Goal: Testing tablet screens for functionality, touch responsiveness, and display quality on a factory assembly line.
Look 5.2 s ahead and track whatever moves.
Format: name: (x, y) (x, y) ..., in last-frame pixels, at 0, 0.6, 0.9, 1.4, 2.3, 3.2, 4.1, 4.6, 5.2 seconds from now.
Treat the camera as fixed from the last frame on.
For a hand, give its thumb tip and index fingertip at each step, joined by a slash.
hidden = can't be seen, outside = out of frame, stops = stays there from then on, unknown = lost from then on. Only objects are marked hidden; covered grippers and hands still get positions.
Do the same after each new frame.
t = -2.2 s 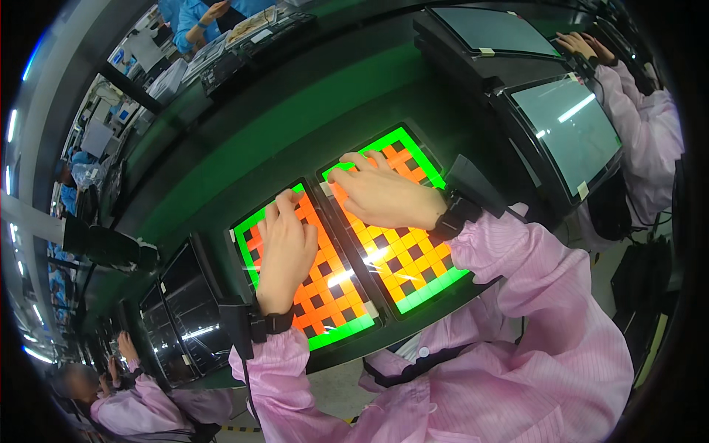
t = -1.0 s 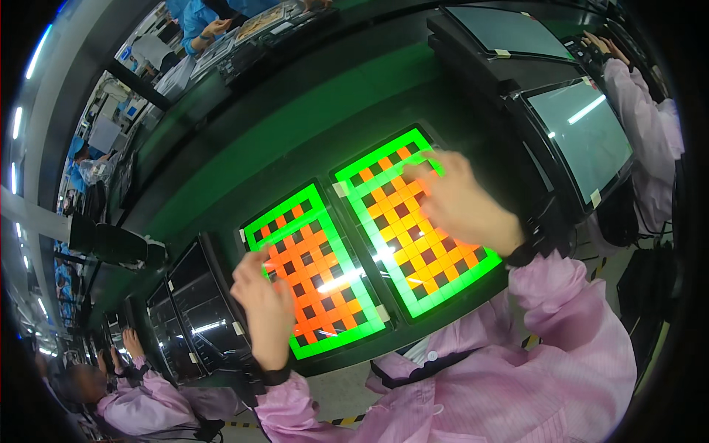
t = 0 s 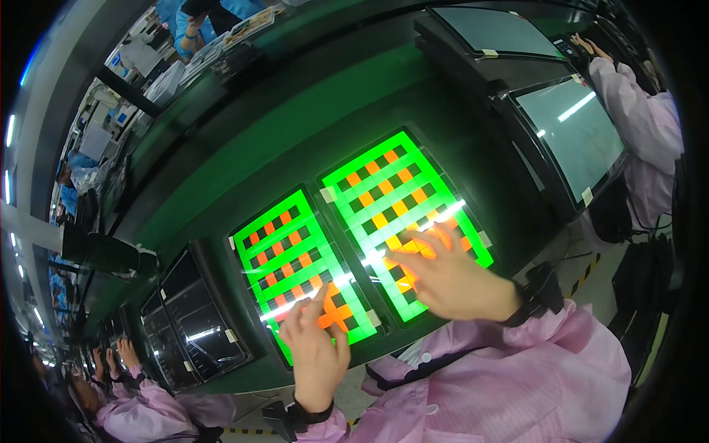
black tray with two tablets: (350, 247) (350, 247) (350, 247) (350, 247) (350, 247) (350, 247) (350, 247) (345, 273) (183, 326)
left hand: (330, 330)/(320, 294) (321, 363)/(307, 338) (275, 346)/(255, 321) (305, 391)/(290, 356) (325, 391)/(313, 348) (302, 375)/(284, 352) (302, 374)/(293, 356) (262, 359)/(277, 352) (160, 398)/(179, 389)
right hand: (418, 283)/(401, 259) (456, 297)/(432, 274) (493, 261)/(469, 230) (402, 191)/(378, 167) (400, 195)/(391, 178) (476, 283)/(454, 251) (502, 227)/(492, 192) (506, 181)/(485, 191) (252, 247)/(260, 258)

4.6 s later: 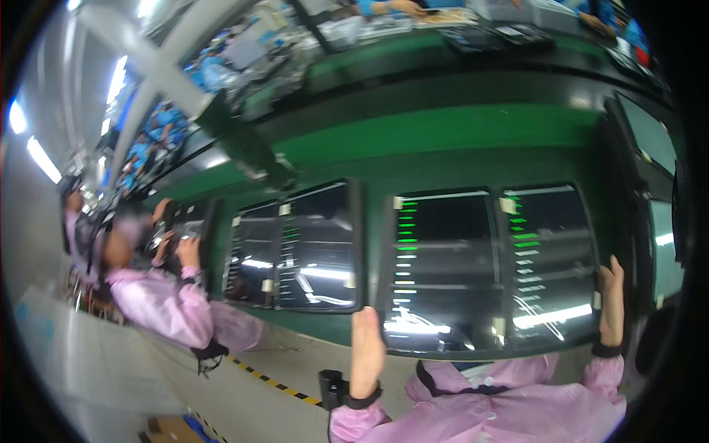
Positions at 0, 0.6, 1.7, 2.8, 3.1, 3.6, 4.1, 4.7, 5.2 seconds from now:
black tray with two tablets: (496, 269) (304, 244) hidden (307, 221) stops
black tray with two tablets: (656, 197) (656, 197) (656, 197) (630, 189) (542, 246) (514, 251) (512, 251) (513, 247) (507, 245)
left hand: (367, 311)/(377, 312) (208, 295)/(229, 296) (593, 346)/(605, 327) (517, 248)/(510, 253) (390, 285)/(393, 271) (370, 257)/(372, 242) (389, 237)/(383, 214) (405, 234)/(398, 207) (413, 373)/(411, 378)
right hand: (616, 262)/(598, 263) (416, 209)/(410, 223) unknown

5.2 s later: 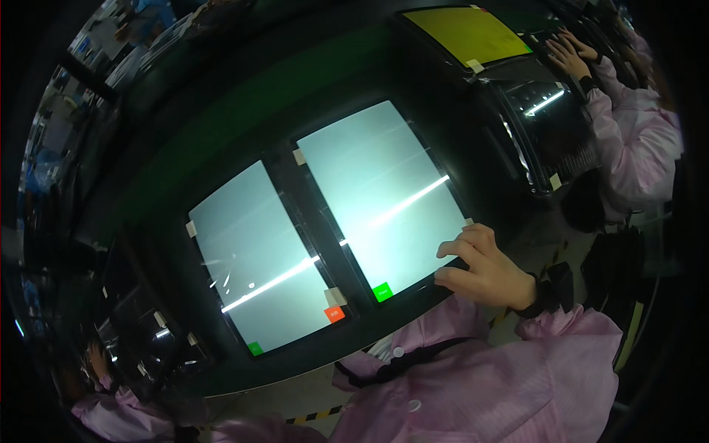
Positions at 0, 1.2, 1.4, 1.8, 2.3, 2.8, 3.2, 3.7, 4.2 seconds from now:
left hand: (249, 440)/outside (273, 416)/(275, 425) (274, 419)/(277, 428) (281, 429)/(291, 438) unknown
right hand: (446, 280)/(443, 276) (454, 255)/(456, 245) (444, 295)/(436, 282) (519, 388)/(618, 262) unknown

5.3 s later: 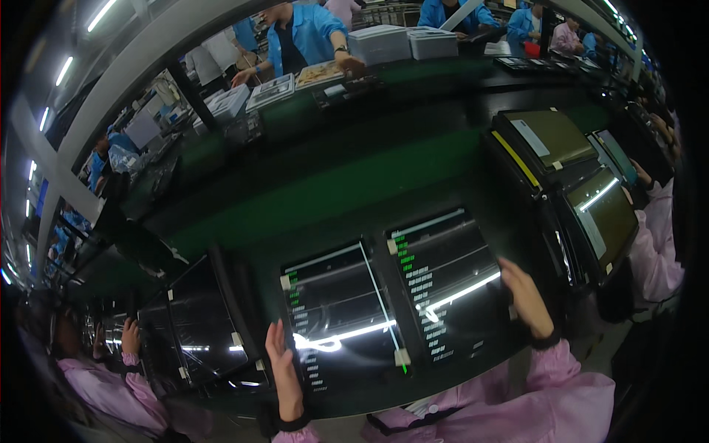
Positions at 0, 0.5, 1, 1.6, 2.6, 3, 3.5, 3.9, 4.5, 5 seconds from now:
left hand: (288, 353)/(271, 324) (285, 349)/(267, 319) (281, 316)/(263, 296) (289, 320)/(264, 297) (273, 312)/(269, 292) (292, 322)/(288, 298) (357, 394)/(353, 366) (378, 410)/(379, 379) (338, 383)/(322, 360) (332, 289)/(337, 262)
right hand: (505, 272)/(499, 261) (490, 254)/(484, 235) (462, 255)/(467, 217) (457, 260)/(466, 217) (413, 263)/(397, 251) (423, 275)/(409, 260) (491, 321)/(474, 303) (517, 342)/(501, 318) (516, 299)/(504, 273) (472, 241)/(459, 218)

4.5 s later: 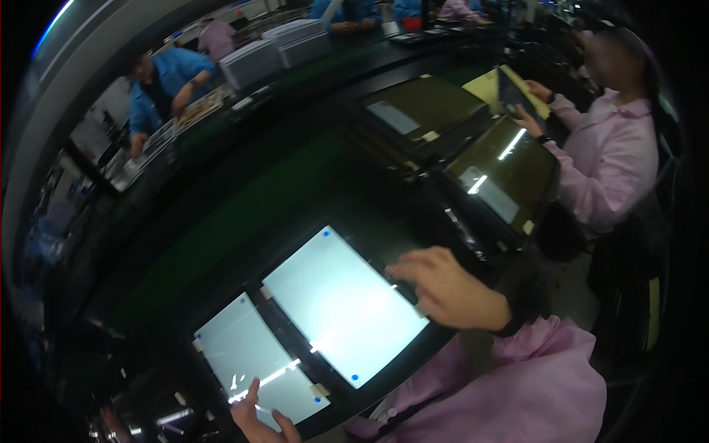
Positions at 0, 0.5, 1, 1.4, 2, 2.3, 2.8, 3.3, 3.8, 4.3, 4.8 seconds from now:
left hand: (275, 413)/(247, 397) (241, 327)/(235, 302) (200, 365)/(186, 347) (215, 369)/(203, 347) (299, 418)/(294, 390) (320, 429)/(322, 398) (232, 364)/(216, 341) (204, 360)/(190, 341) (253, 393)/(240, 378) (316, 427)/(305, 412) (304, 419)/(278, 405)
right hand: (422, 294)/(397, 273) (361, 244)/(340, 225) (372, 242)/(348, 223) (376, 241)/(355, 223) (373, 243)/(352, 222) (372, 244)/(352, 222) (368, 241)/(347, 221) (373, 239)/(356, 219) (375, 240)/(355, 221) (375, 240)/(354, 221) (374, 236)/(352, 215)

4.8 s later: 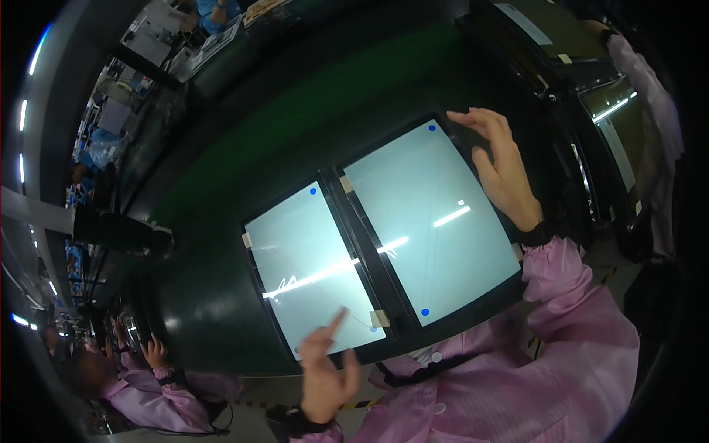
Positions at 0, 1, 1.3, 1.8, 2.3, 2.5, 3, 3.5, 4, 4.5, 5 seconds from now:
left hand: (346, 353)/(323, 334) (300, 290)/(304, 255) (301, 354)/(296, 323) (303, 378)/(297, 351) (269, 367)/(251, 361) (267, 366)/(250, 361) (265, 367)/(250, 359) (267, 366)/(251, 355) (259, 321)/(244, 302) (268, 306)/(260, 286) (304, 226)/(305, 197)
right hand: (481, 152)/(460, 120) (462, 233)/(443, 206) (457, 316)/(434, 289) (464, 317)/(439, 298) (488, 174)/(462, 142) (471, 157)/(446, 129) (462, 269)/(440, 244) (461, 342)/(436, 324) (466, 233)/(441, 203) (464, 225)/(439, 201) (381, 198)/(367, 175)

